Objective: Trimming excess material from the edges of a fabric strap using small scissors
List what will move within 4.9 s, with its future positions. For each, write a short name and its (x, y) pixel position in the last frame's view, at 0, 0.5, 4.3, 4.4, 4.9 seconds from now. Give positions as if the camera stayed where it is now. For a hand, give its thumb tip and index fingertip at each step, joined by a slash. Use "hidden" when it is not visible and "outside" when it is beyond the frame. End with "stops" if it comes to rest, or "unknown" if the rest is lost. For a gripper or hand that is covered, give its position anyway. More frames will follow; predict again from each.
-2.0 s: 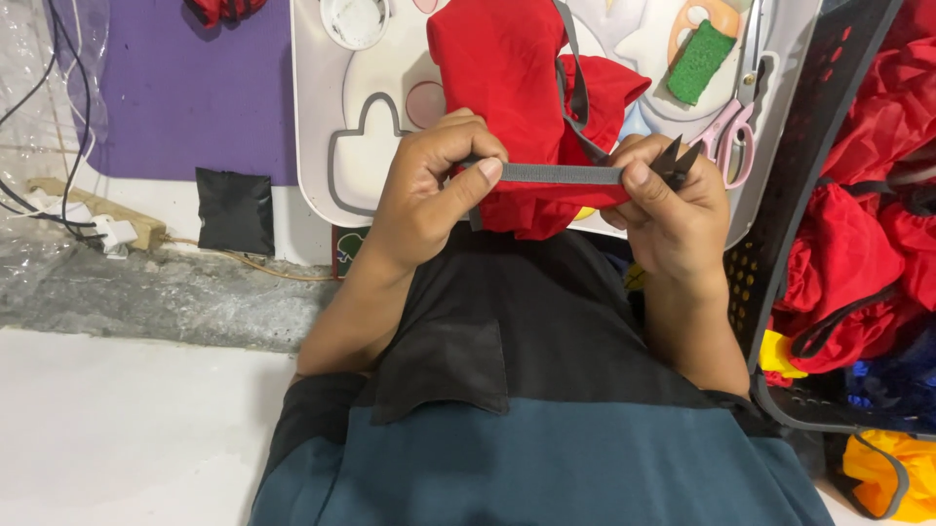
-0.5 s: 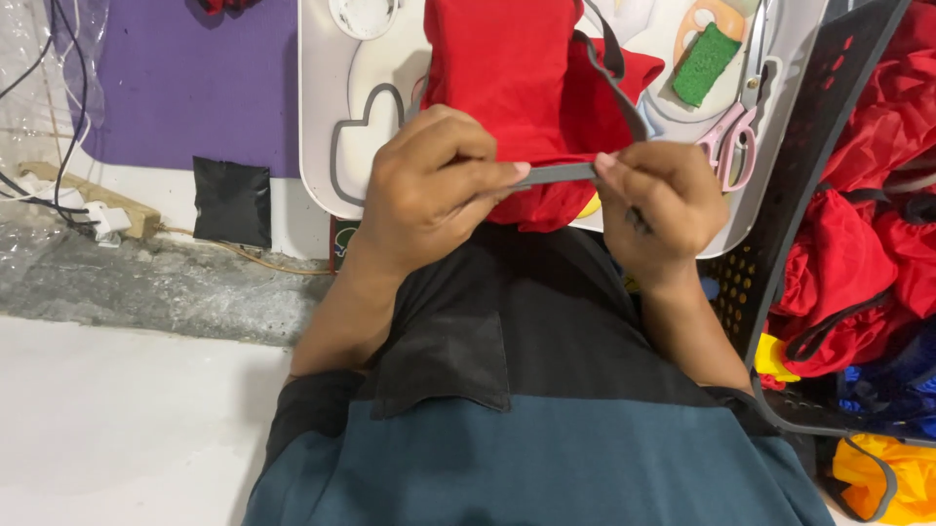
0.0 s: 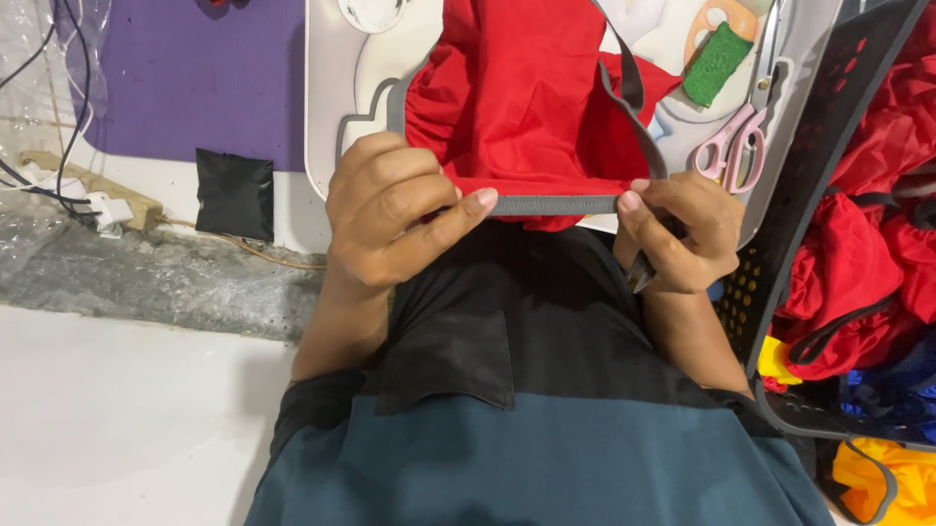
red fabric bag with gray trim: (524, 110) (538, 108) (556, 111) (557, 112) (571, 101)
small black thread snips: (643, 266) (686, 178) (706, 119) (711, 122) (690, 146)
left hand: (471, 192)/(481, 202) (507, 175)/(512, 186) unknown
right hand: (621, 184)/(622, 204) (639, 170)/(632, 172) (650, 102)/(644, 103) (655, 106)/(647, 104) (626, 135)/(629, 119)

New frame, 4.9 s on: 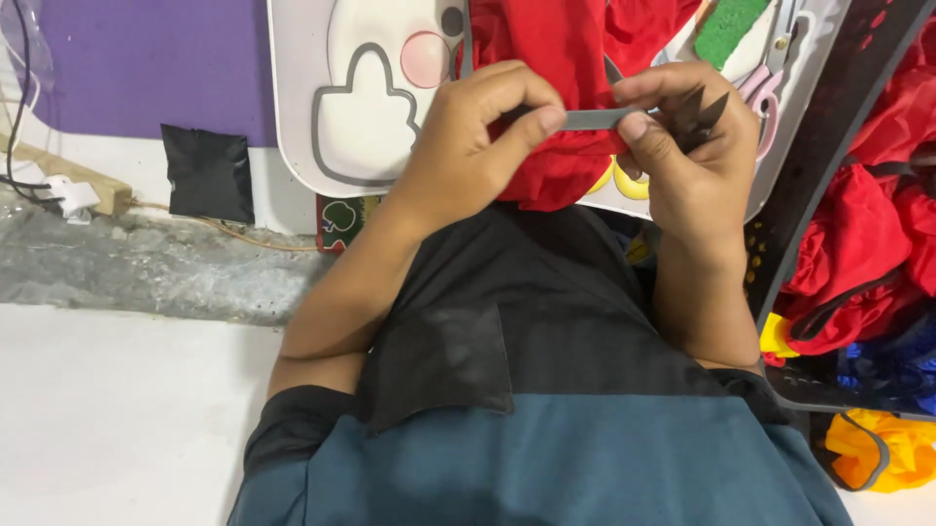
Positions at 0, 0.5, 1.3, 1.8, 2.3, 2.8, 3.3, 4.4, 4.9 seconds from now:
red fabric bag with gray trim: (563, 73) (568, 74) (552, 68) (530, 72) (515, 75) (523, 76) stops
small black thread snips: (696, 123) (723, 134) (672, 142) (668, 175) (661, 135) (693, 127) (670, 130) (676, 134) (679, 133)
left hand: (560, 110)/(555, 128) (528, 133)/(517, 144) (524, 131)/(542, 133) (474, 113)/(460, 140) (486, 153)/(483, 158) (473, 170)/(483, 171) (511, 156)/(509, 156) (484, 152)/(477, 168) (509, 170)/(482, 173)
right hand: (625, 110)/(628, 91) (649, 126)/(687, 96) (607, 120)/(604, 101) (628, 85)/(630, 106) (605, 118)/(596, 116) (636, 125)/(627, 121) (611, 111)/(606, 100) (620, 128)/(609, 133) (621, 129)/(609, 137)

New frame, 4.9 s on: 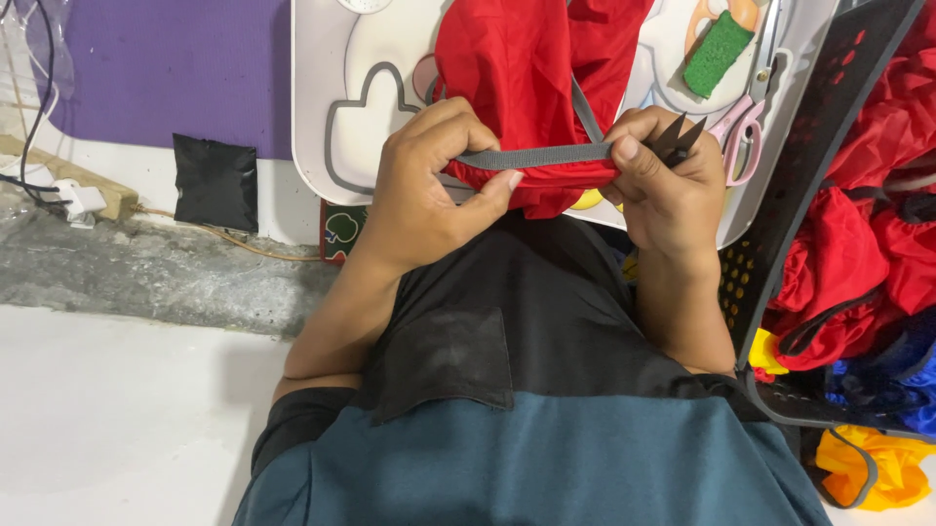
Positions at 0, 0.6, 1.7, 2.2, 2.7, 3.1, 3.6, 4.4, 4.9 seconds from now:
red fabric bag with gray trim: (535, 88) (525, 87) (516, 90) (522, 80) (519, 76) (521, 76) (522, 76) (524, 75) (529, 85)
small black thread snips: (673, 145) (611, 240) (616, 249) (615, 210) (595, 175) (572, 169) (574, 171) (623, 170) (698, 120)
left hand: (518, 173)/(493, 174) (500, 160)/(503, 186) (495, 160)/(493, 189) (550, 193)/(530, 171) (545, 171)/(525, 145) (547, 173)/(527, 155) (546, 171)/(528, 157) (546, 168)/(544, 140) (510, 174)/(520, 181)
right hand: (620, 140)/(609, 147) (591, 157)/(591, 172) (594, 169)/(593, 181) (586, 140)/(584, 150) (575, 187)/(605, 137) (561, 183)/(578, 144) (566, 185)/(581, 142) (591, 147)/(597, 145) (664, 125)/(650, 139)

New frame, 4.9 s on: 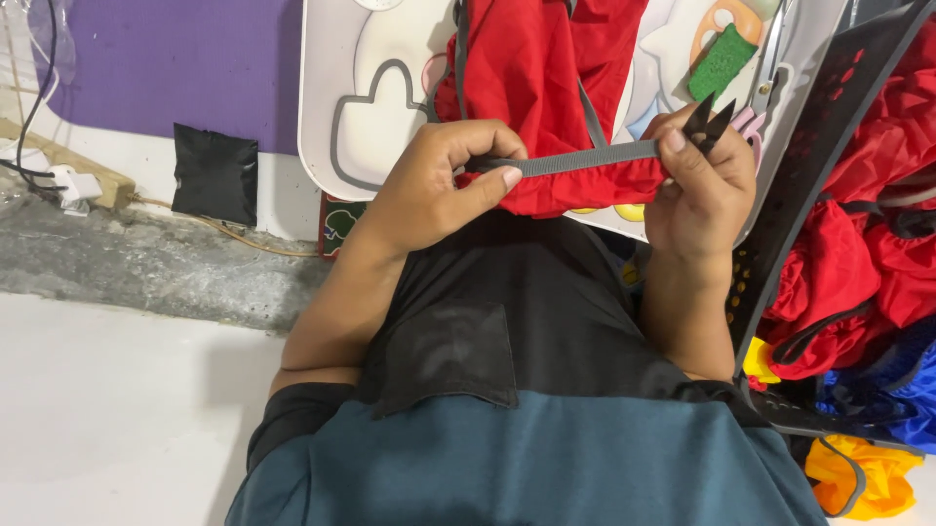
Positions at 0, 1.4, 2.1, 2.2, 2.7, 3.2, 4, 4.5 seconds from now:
red fabric bag with gray trim: (541, 88) (540, 89) (544, 85) (543, 86) (542, 87) (537, 86) (530, 89) (485, 103)
small black thread snips: (703, 129) (649, 146) (667, 142) (668, 142) (674, 133) (640, 135) (602, 221) (617, 235)
left hand: (520, 174)/(530, 182) (522, 151)/(532, 176) (530, 176)/(538, 172) (532, 179)/(539, 175) (540, 191)/(542, 171) (541, 188)/(544, 170) (513, 145)/(522, 151) (468, 156)/(476, 182)
right hand: (671, 133)/(656, 146) (617, 148)/(609, 148) (631, 152)/(620, 153) (634, 149)/(621, 151) (643, 139)/(629, 144) (629, 139)/(605, 133) (584, 155)/(589, 156) (600, 126)/(601, 129)

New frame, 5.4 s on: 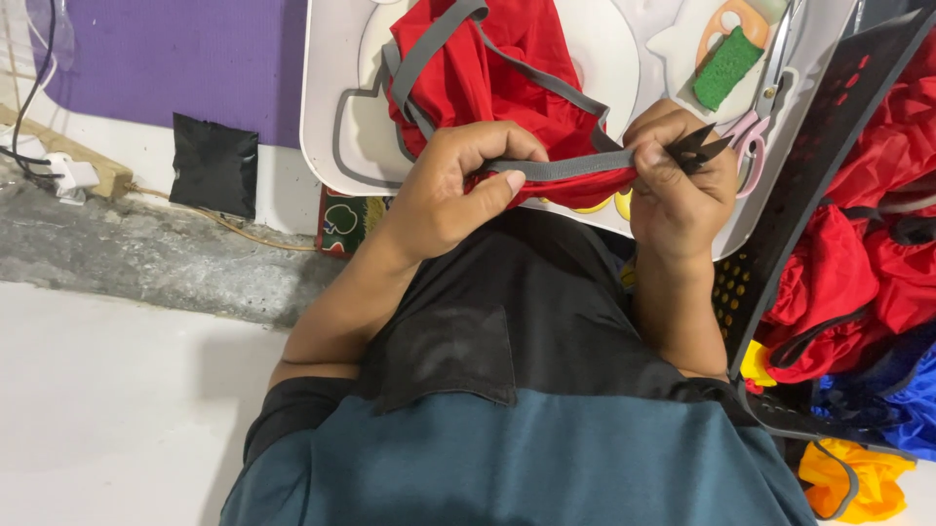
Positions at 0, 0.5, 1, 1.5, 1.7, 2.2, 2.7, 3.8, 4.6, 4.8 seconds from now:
small black thread snips: (692, 152) (675, 164) (658, 149) (606, 175) (603, 173) (598, 172) (606, 176) (604, 170) (596, 163) (628, 170)
left hand: (523, 182)/(555, 169) (558, 194)/(544, 191) (554, 169)/(537, 161) (549, 159)/(516, 158) (552, 163)/(520, 158) (550, 165)/(521, 160) (550, 161)/(518, 161) (549, 161)/(541, 146) (558, 166)/(553, 146) (559, 168)/(556, 146)
right hand: (647, 148)/(636, 150) (626, 161)/(616, 162) (657, 174)/(648, 109) (594, 181)/(623, 160) (593, 180)/(622, 160) (589, 178)/(616, 167) (592, 183)/(622, 161) (604, 181)/(622, 157) (593, 177)/(605, 146) (607, 185)/(625, 147)

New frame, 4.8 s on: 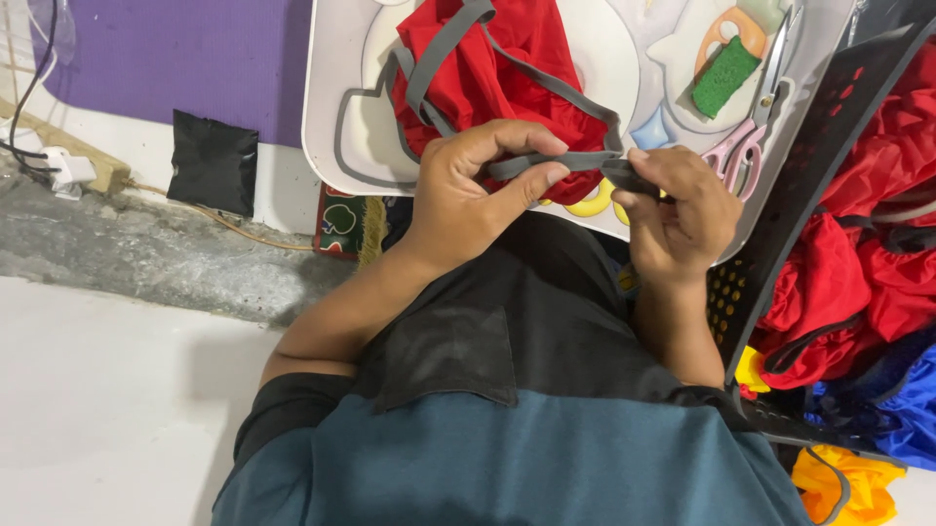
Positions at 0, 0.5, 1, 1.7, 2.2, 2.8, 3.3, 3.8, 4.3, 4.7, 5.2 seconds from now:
small black thread snips: (629, 175) (598, 172) (605, 175) (602, 177) (597, 180) (628, 179) (599, 176) (598, 177) (619, 183) (605, 177) (674, 189)
left hand: (562, 171)/(559, 150) (566, 177)/(561, 153) (567, 177)/(561, 154) (569, 178)/(563, 155) (567, 181)/(561, 158) (570, 179)/(563, 156) (568, 175)/(560, 155) (569, 174)/(562, 158) (570, 180)/(562, 161) (570, 179)/(563, 157) (580, 182)/(575, 147)
right hand: (608, 190)/(626, 152) (596, 185)/(607, 154) (603, 192)/(617, 156) (604, 192)/(611, 160) (597, 192)/(602, 159) (607, 190)/(627, 155) (598, 194)/(612, 159) (598, 190)/(607, 159) (602, 194)/(618, 163) (601, 191)/(615, 161) (626, 184)/(659, 145)

